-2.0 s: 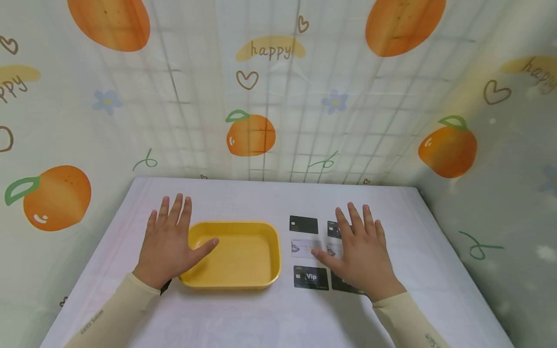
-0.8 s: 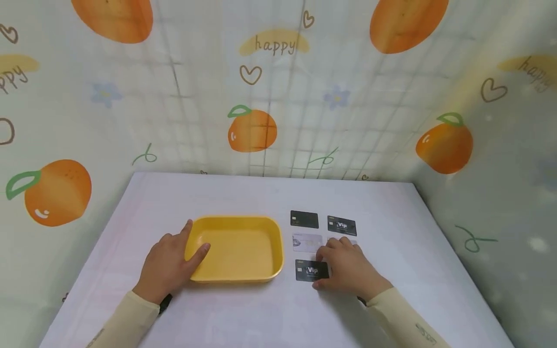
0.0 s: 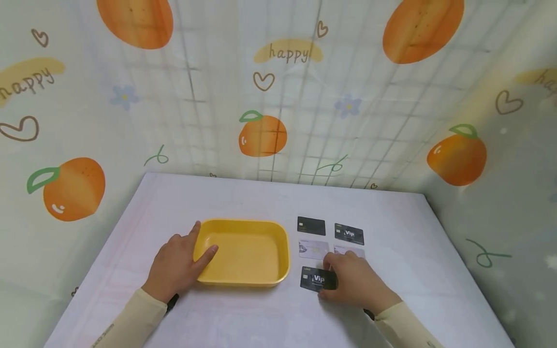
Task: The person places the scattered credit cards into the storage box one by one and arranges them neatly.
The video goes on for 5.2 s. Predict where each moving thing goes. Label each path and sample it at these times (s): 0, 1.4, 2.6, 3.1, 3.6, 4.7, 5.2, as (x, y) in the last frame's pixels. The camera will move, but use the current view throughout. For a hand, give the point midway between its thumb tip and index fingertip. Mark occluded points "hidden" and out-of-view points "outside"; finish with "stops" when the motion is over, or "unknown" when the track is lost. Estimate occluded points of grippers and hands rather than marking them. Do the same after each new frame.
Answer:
black VIP card: (319, 279) (220, 242) (223, 247) stops
pale lilac card: (313, 249) (313, 249) (313, 249) (313, 249) (314, 250) (317, 249) (298, 229)
right hand: (337, 278) (245, 241) (304, 231) (338, 248) (338, 250) (336, 248) (319, 233)

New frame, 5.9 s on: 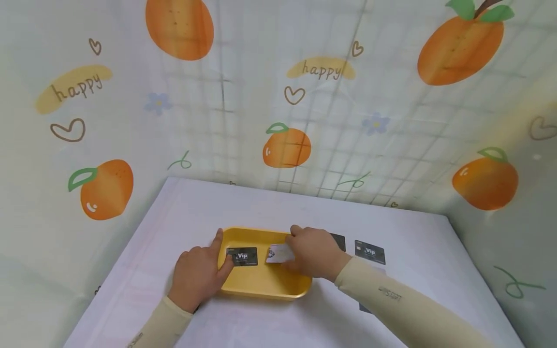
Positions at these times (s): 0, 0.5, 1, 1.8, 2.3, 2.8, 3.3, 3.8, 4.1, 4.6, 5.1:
plain black chip card: (339, 242) (339, 242) (339, 242) (339, 242) (332, 239) (331, 240) (333, 239) (335, 243) (329, 241) (298, 250) (254, 266)
right hand: (304, 255) (299, 259) (299, 261) (336, 239) (353, 242) (351, 240) (353, 241) (356, 245) (350, 243) (321, 251) (281, 264)

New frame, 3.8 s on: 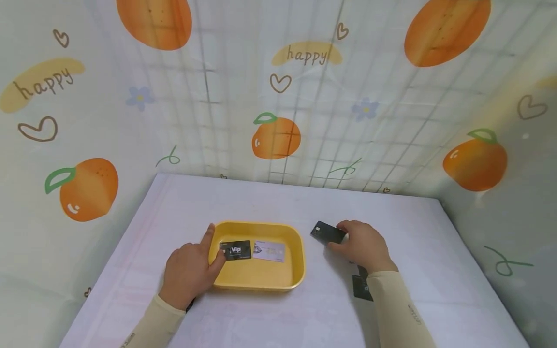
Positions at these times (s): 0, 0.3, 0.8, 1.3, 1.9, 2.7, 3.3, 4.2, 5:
plain black chip card: (328, 233) (321, 231) (289, 242) (245, 260) (233, 264) (232, 267) (232, 271) stops
black VIP card: (363, 288) (363, 288) (363, 288) (363, 288) (363, 288) (363, 288) (363, 288) (363, 288) (378, 288)
right hand: (349, 234) (342, 232) (312, 242) (273, 256) (256, 263) (254, 263) (259, 257) (381, 258) (388, 287)

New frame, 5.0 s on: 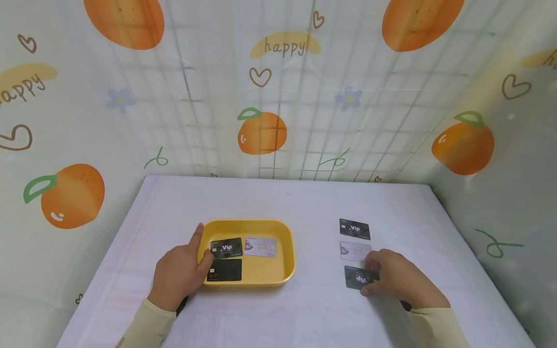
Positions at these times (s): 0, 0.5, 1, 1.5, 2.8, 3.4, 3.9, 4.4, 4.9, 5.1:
black VIP card: (362, 278) (364, 276) (356, 271) (314, 250) (259, 263) stops
right hand: (378, 277) (377, 274) (369, 269) (330, 252) (278, 259) (296, 242) (360, 245) (380, 255) stops

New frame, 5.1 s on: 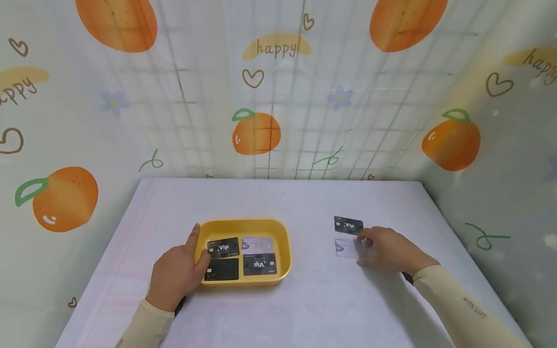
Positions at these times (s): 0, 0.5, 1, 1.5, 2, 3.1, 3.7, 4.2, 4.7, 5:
pale lilac card: (351, 248) (350, 249) (350, 250) (348, 252) (343, 243) (220, 255) stops
right hand: (373, 249) (373, 248) (371, 250) (369, 254) (365, 242) (244, 249) (286, 234) (368, 228) stops

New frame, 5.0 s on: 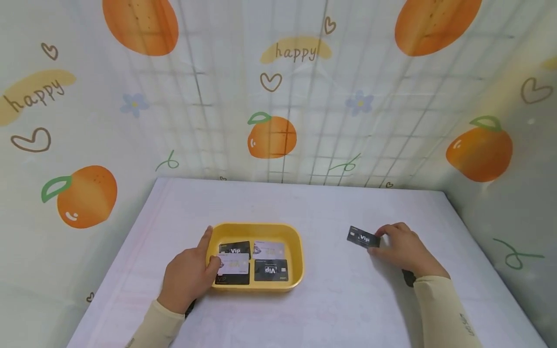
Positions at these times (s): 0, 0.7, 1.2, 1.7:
black VIP card: (364, 238) (364, 240) (308, 232) (273, 249)
right hand: (386, 240) (385, 243) (333, 235) (298, 247)

